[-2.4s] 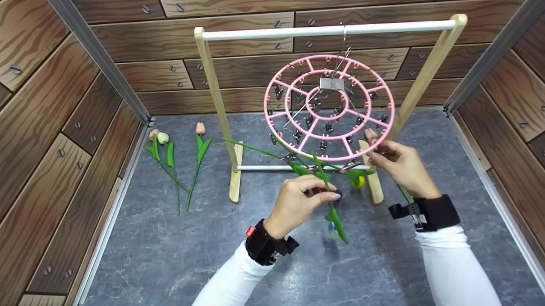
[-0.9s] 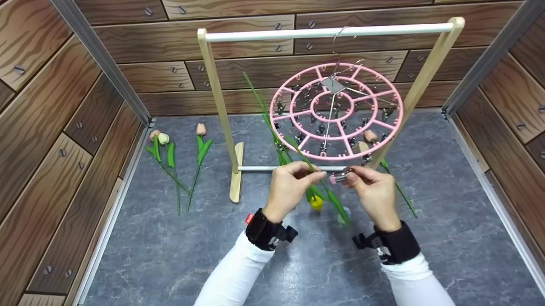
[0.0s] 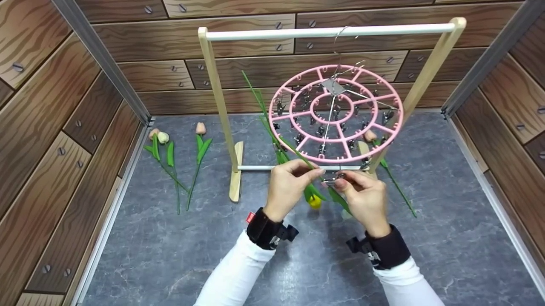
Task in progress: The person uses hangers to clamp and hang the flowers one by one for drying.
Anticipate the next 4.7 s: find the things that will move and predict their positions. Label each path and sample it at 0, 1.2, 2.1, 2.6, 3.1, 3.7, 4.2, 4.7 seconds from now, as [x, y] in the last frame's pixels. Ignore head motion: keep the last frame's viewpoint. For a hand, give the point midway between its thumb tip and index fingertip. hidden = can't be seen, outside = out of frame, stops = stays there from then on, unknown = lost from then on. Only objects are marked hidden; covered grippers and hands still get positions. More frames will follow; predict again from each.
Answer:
light blue tulip: [330, 190] [327, 178] [328, 185] stops
peach tulip: [391, 174] [391, 174] [391, 174] [388, 172] [388, 174] [407, 169] [422, 204] [369, 211]
left hand: [328, 174] [312, 168] [293, 184] [292, 205] [299, 214] [307, 215] [321, 213] [361, 207]
right hand: [342, 178] [369, 182] [415, 197] [411, 204] [412, 210] [441, 183] [435, 171] [379, 184]

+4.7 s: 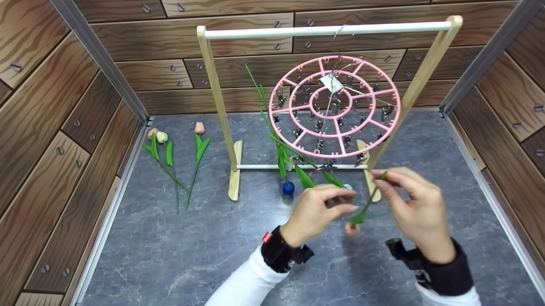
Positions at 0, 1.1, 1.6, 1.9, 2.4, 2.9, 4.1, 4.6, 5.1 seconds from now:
peach tulip: [368, 202] [329, 196] [326, 186] [329, 182] [329, 176] [328, 170] [315, 168] [314, 168] [318, 168]
left hand: [360, 204] [338, 193] [332, 183] [331, 179] [332, 173] [331, 172] [318, 164] [311, 166] [274, 180]
right hand: [378, 180] [368, 155] [362, 163] [363, 165] [360, 171] [350, 170] [362, 188] [368, 190] [367, 195]

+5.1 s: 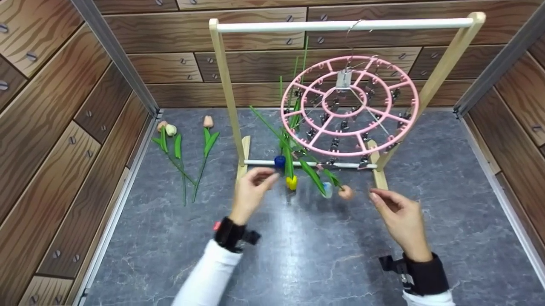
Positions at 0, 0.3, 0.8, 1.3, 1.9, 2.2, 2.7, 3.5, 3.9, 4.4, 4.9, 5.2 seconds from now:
peach tulip: [204, 159] [204, 159] [205, 159] [201, 151] [215, 170] [251, 180] [309, 200] [341, 195] [339, 195] [335, 189] [327, 177] [323, 176]
left hand: [282, 177] [228, 182] [206, 193] [197, 167] [207, 160] [242, 173] [299, 183] [345, 192] [344, 192] [339, 186] [331, 176] [327, 174]
right hand: [376, 196] [373, 204] [372, 209] [374, 209] [370, 210] [361, 208] [331, 212] [362, 196] [378, 154] [368, 162] [357, 168] [346, 171]

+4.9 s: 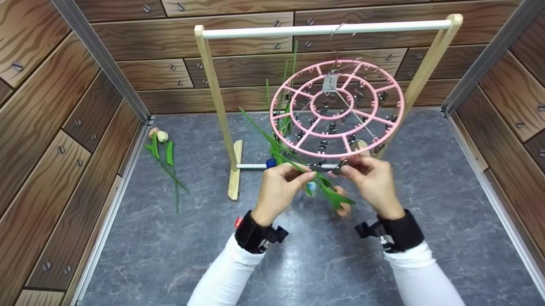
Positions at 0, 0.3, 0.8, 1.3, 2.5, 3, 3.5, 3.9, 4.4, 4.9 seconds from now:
peach tulip: [316, 178] [312, 177] [306, 178] [304, 175] [303, 166] [301, 168] [308, 168] stops
left hand: [321, 178] [317, 176] [313, 174] [313, 172] [308, 164] [298, 161] [267, 178] [217, 187] [189, 185] [188, 182]
right hand: [347, 169] [336, 172] [335, 174] [335, 173] [335, 174] [354, 188] [369, 198] [376, 203] [385, 203] [388, 203]

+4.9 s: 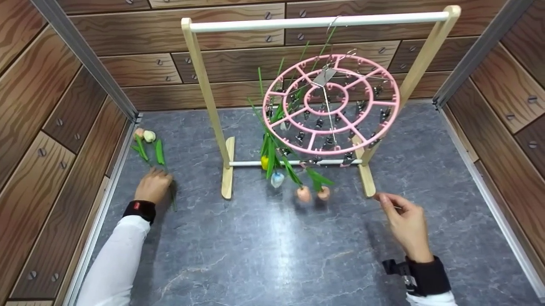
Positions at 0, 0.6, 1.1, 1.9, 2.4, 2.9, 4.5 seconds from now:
peach tulip: [149, 162] [139, 137] [182, 171] [265, 199] [298, 196] [306, 199] [314, 173]
left hand: [180, 181] [158, 145] [188, 160] [278, 185] [308, 188] [320, 204] [319, 174]
right hand: [383, 198] [381, 200] [363, 207] [313, 213] [317, 213] [367, 166] [340, 166]

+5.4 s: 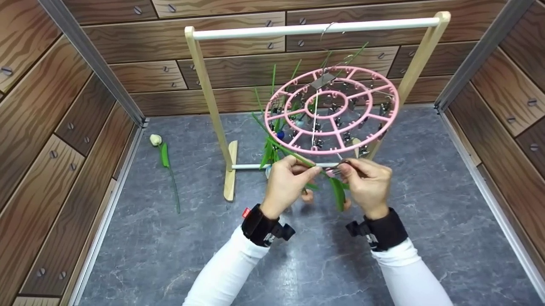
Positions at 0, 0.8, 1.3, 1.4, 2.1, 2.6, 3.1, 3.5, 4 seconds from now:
peach tulip: [324, 172] [324, 172] [309, 166] [306, 165] [286, 161] [271, 156] stops
left hand: [324, 172] [323, 171] [312, 164] [308, 162] [286, 152] [254, 155] [183, 186] [184, 194] [188, 199]
right hand: [346, 165] [336, 168] [343, 175] [346, 179] [359, 193] [362, 195] [361, 201] stops

